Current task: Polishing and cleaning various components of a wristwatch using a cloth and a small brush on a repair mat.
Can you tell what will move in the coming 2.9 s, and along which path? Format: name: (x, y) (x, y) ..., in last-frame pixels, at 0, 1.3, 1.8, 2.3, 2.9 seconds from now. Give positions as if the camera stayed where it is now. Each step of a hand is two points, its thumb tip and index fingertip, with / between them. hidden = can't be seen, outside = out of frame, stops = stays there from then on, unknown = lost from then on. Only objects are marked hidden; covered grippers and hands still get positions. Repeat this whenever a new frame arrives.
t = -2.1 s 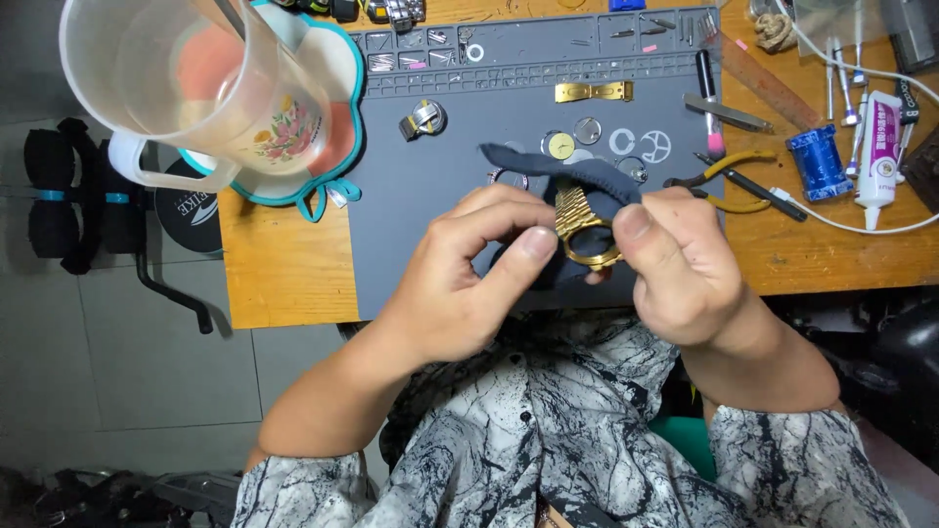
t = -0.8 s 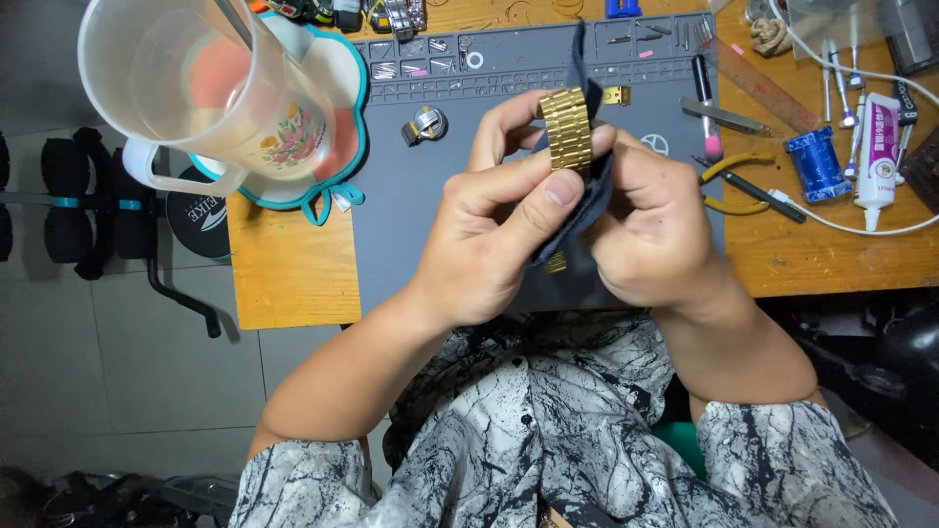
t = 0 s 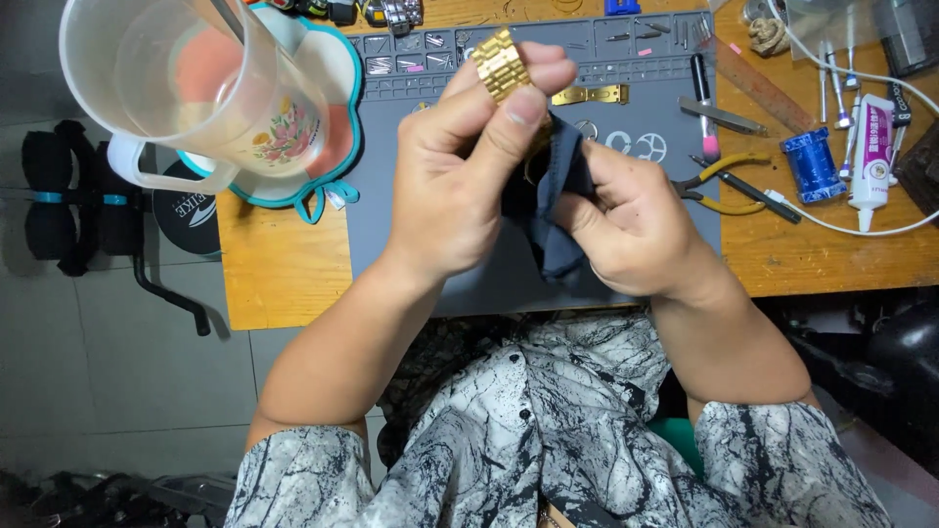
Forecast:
gold watch case with bracelet: (521, 106) (434, 87) (398, 92) (476, 114) (504, 239)
dark polishing cloth: (558, 198) (723, 139) (753, 123) (806, 58) hidden
left hand: (531, 99)/(568, 75) (347, 15)/(392, 14) (316, 11)/(359, 20) (478, 134)/(505, 129) (505, 255)/(513, 233)
right hand: (549, 192)/(531, 179) (751, 145)/(735, 117) (832, 107)/(828, 80) (704, 92)/outside (581, 235)/(572, 217)

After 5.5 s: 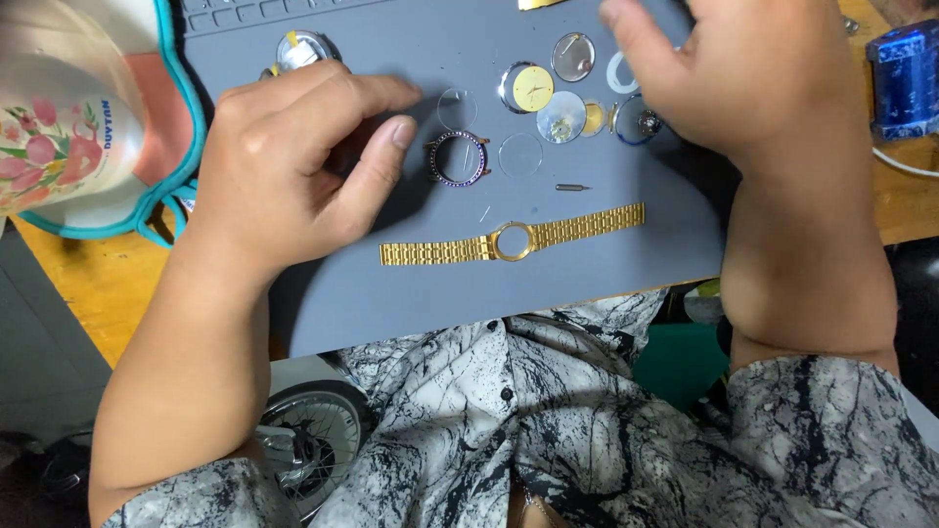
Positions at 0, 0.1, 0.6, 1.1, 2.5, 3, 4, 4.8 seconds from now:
watch movement with gold dial: (533, 88) (533, 88) (533, 91) (524, 106) (518, 146) (499, 151) (439, 71) (428, 53)
pink-bristled brush with black handle: (774, 25) (774, 25) (774, 25) (774, 25) (774, 25) (774, 25) hidden (527, 20)
left hand: (399, 121)/(411, 105) (406, 123)/(413, 110) (417, 131)/(421, 112) (447, 145)/(451, 94) (497, 167)/(467, 155) (500, 165)/(459, 130) (438, 104)/outside (436, 74)/outside
right hand: (623, 10)/(660, 0) (567, 76)/(570, 34) (534, 115)/(521, 55) (524, 117)/(512, 44) (536, 149)/(519, 7) (526, 125)/(550, 13) outside (520, 40)/(545, 7)

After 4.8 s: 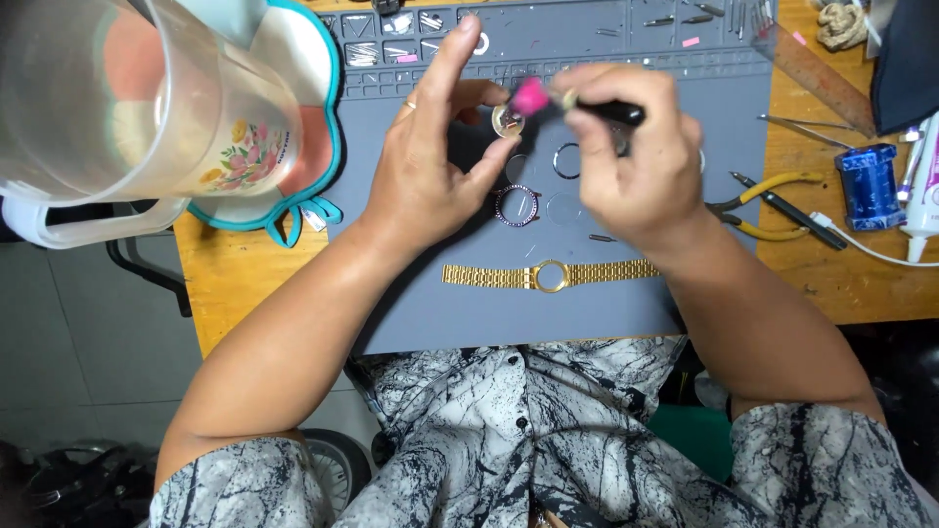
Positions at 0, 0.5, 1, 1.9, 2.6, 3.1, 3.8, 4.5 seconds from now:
watch movement with gold dial: (508, 120) (507, 117) (509, 137) (513, 141) (508, 147) (511, 138) (517, 140) (522, 140)
pink-bristled brush with black handle: (578, 106) (574, 139) (613, 106) (625, 102) (597, 143) (603, 116) (626, 125) (604, 143)
left hand: (513, 133)/(468, 36) (500, 136)/(462, 38) (509, 150)/(472, 51) (518, 154)/(475, 61) (517, 155)/(482, 67) (520, 153)/(479, 64) (524, 157)/(478, 64) (516, 160)/(486, 72)
right hand: (578, 113)/(595, 96) (582, 135)/(597, 114) (604, 109)/(632, 87) (617, 108)/(643, 80) (561, 150)/(597, 127) (584, 121)/(609, 109) (591, 131)/(623, 111) (581, 142)/(610, 119)

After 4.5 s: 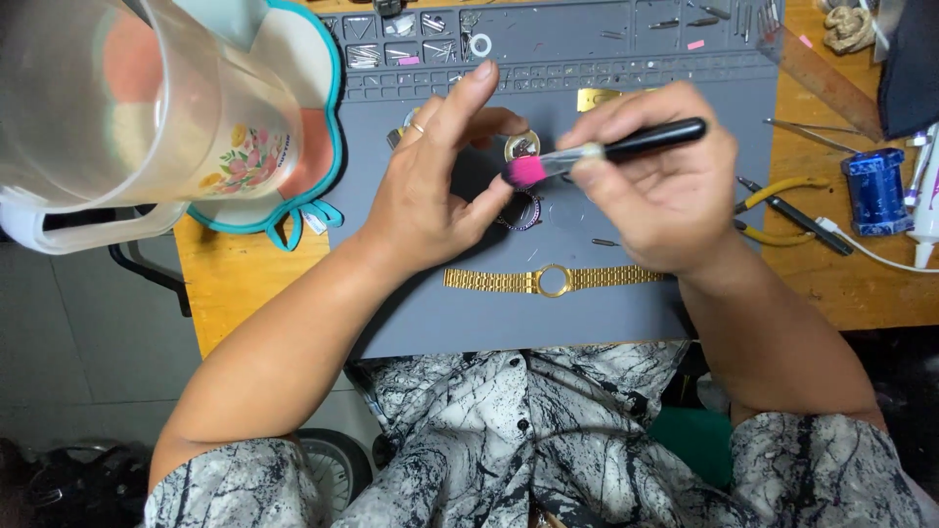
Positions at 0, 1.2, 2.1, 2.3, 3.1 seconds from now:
pink-bristled brush with black handle: (605, 151) (591, 163) (605, 162) (590, 170) (584, 162)
right hand: (581, 149)/(611, 126) (576, 156)/(598, 143) (573, 165)/(598, 156) (561, 173)/(590, 156) (570, 166)/(585, 151)

